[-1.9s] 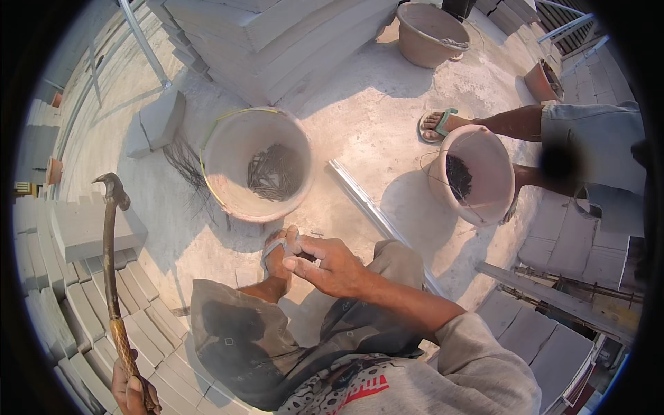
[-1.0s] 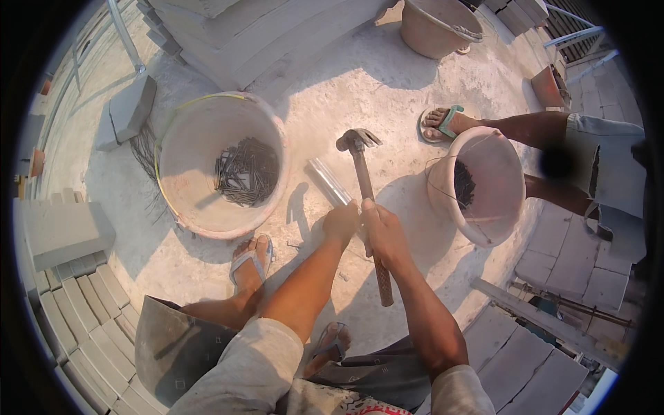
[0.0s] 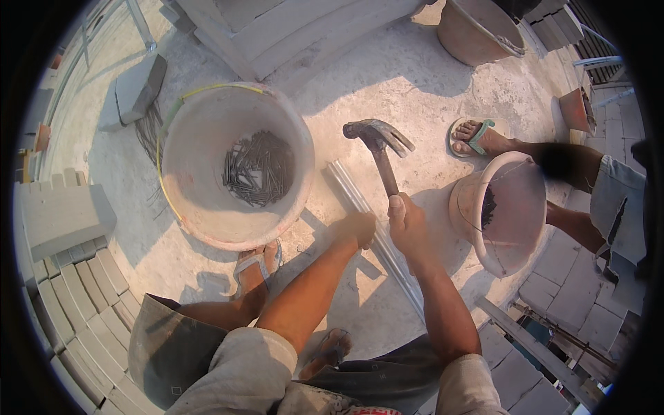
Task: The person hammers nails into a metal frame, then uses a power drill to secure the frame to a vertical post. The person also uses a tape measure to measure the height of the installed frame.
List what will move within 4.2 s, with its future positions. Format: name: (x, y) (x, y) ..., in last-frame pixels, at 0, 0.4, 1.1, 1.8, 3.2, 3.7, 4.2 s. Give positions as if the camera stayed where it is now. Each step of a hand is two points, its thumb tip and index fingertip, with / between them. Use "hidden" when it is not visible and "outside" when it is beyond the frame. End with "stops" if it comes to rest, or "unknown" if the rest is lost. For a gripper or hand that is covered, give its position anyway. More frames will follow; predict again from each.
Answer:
claw hammer: (390, 187) (476, 138) (371, 188) (397, 321) (380, 317) stops
silver metal channel: (380, 241) (383, 235) (375, 213) (426, 266) (434, 268) (426, 264) (419, 262)
left hand: (373, 215)/(367, 229) (371, 214)/(369, 236) (376, 217)/(372, 221) (318, 167)/(304, 163) (347, 214)/(348, 197) (336, 205)/(339, 194) (324, 195)/(323, 189)
right hand: (392, 195)/(392, 208) (471, 181)/(437, 194) (380, 197)/(387, 213) (400, 308)/(403, 312) (375, 217)/(378, 213) (349, 211)/(352, 208) (360, 307)/(371, 299)

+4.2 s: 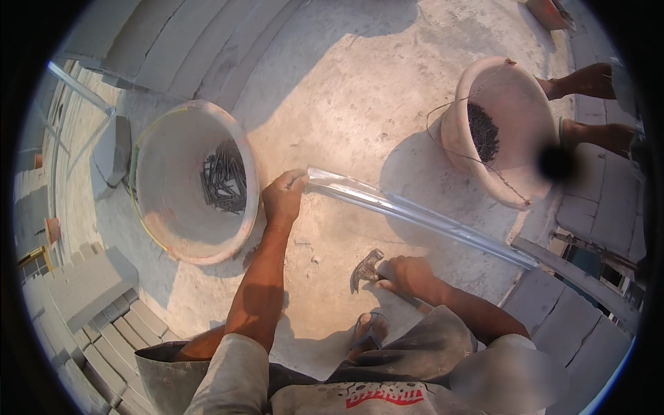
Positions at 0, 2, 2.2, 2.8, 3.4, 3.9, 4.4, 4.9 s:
claw hammer: (399, 287) (369, 205) (388, 236) (393, 274) stops
silver metal channel: (425, 218) (425, 218) (416, 213) (438, 220) stops
left hand: (304, 179)/(302, 174) (306, 185)/(303, 177) (300, 184)/(293, 177) (337, 181)/(332, 179) (331, 177)/(329, 175) (325, 166)/(327, 162) (324, 173)/(320, 158) (318, 171)/(323, 164)
right hand: (382, 284)/(394, 272) (371, 213)/(376, 224) (384, 244)/(392, 247) (375, 279)/(387, 271) (372, 278)/(381, 267) stops

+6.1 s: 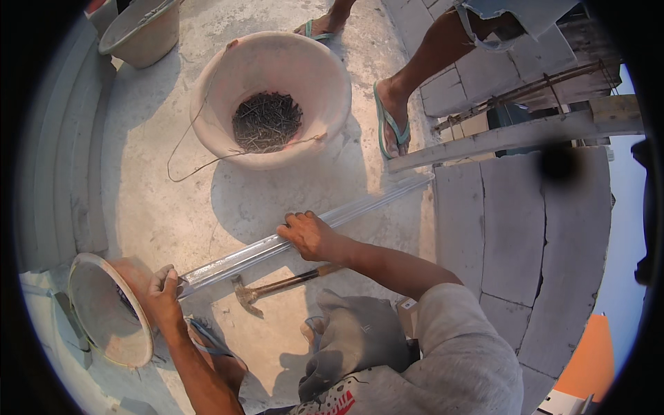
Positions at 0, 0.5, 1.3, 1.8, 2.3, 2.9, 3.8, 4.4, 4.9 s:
claw hammer: (288, 282) (288, 282) (288, 282) (288, 282) (288, 282) (288, 282) (308, 289) (347, 227) (346, 230)
silver metal channel: (306, 230) (316, 246) (305, 281) (306, 259) (313, 265) (293, 272) (281, 283) (291, 283) (305, 271)
left hand: (172, 274)/(172, 271) (184, 265)/(183, 263) (190, 264)/(186, 256) (183, 228)/(181, 222) (192, 212)/(190, 206) (219, 203)/(217, 198) (200, 216)/(199, 214) (217, 221)/(217, 220) (235, 220)/(233, 217)
right hand: (293, 239)/(286, 233) (296, 262)/(288, 259) (317, 293)/(311, 274) (322, 267)/(321, 247) (321, 274)/(322, 254) (330, 305)/(332, 287) (335, 292)/(334, 283) (354, 260)/(363, 247) (325, 293)/(325, 267)

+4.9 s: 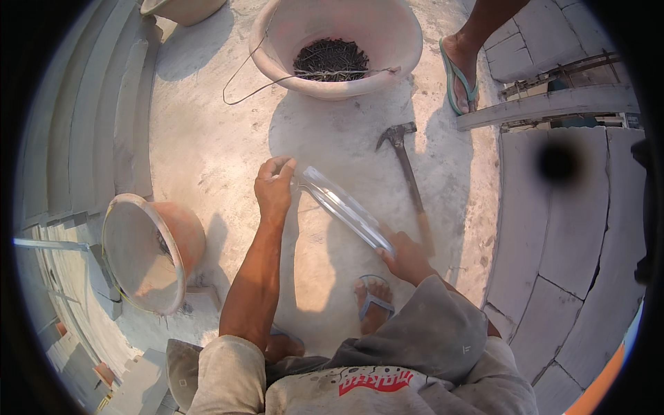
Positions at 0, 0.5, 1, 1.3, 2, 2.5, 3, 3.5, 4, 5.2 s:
claw hammer: (412, 185) (412, 185) (412, 185) (412, 185) (406, 183) (372, 197) (381, 195) (393, 189) (397, 185) (383, 179)
silver metal channel: (363, 225) (375, 220) (376, 221) (374, 219) (379, 225) (372, 222) (379, 227) stops
left hand: (294, 162)/(291, 160) (320, 169)/(319, 165) (323, 179)/(322, 172) (324, 179)/(324, 173) (323, 174)/(321, 176) (323, 175)/(322, 174) (323, 177)/(320, 176) (325, 174)/(318, 176) (323, 176)/(316, 175) (366, 217)/(352, 226)
right hand: (381, 251)/(385, 222) (389, 246)/(392, 218) (388, 246)/(393, 220) (388, 245)/(393, 218) (402, 193)/(406, 197) (378, 206)/(382, 212) (387, 208)/(389, 214) (392, 210)/(394, 213) (389, 204)/(389, 202) (393, 198)/(400, 201)

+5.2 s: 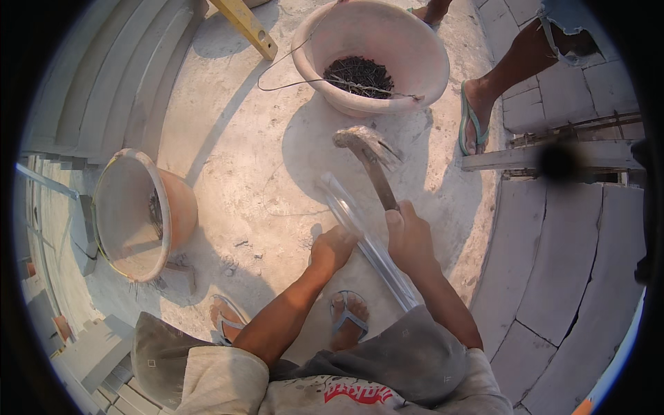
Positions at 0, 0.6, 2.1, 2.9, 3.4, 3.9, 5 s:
claw hammer: (386, 197) (475, 176) (366, 207) (421, 193) (428, 223) (433, 232) (433, 232)
silver metal channel: (371, 246) (368, 244) (368, 246) (369, 245) (368, 247) (409, 303) (436, 312)
left hand: (358, 233)/(343, 240) (369, 242)/(350, 251) (368, 242)/(352, 242) (367, 241)/(353, 242) (364, 242)/(348, 247) (392, 251)/(384, 244) (394, 278)/(404, 261)
right hand: (392, 216)/(397, 222) (436, 213)/(423, 213) (370, 213)/(381, 216) (394, 212)/(396, 215) (425, 228)/(430, 235) (439, 347)/(439, 355) (503, 383)/(501, 376)

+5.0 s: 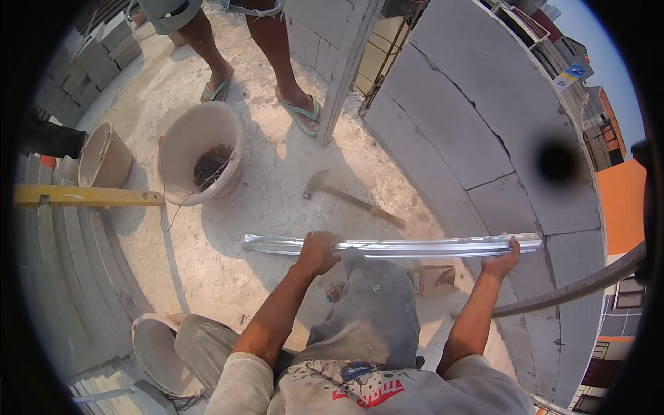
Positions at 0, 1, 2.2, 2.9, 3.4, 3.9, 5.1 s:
silver metal channel: (394, 248) (391, 225) (398, 188) (426, 136) (407, 107) (371, 72) (320, 39)
left hand: (343, 256)/(341, 240) (339, 248)/(321, 230) (296, 244)/(274, 227) (267, 238)/(258, 229) (267, 232)/(257, 231) (264, 226)/(253, 229) (259, 221)/(249, 228)
right hand: (514, 239)/(510, 235) (534, 187)/(531, 186) (519, 119)/(518, 123) (498, 75)/(496, 80) (478, 26)/(475, 35) outside outside

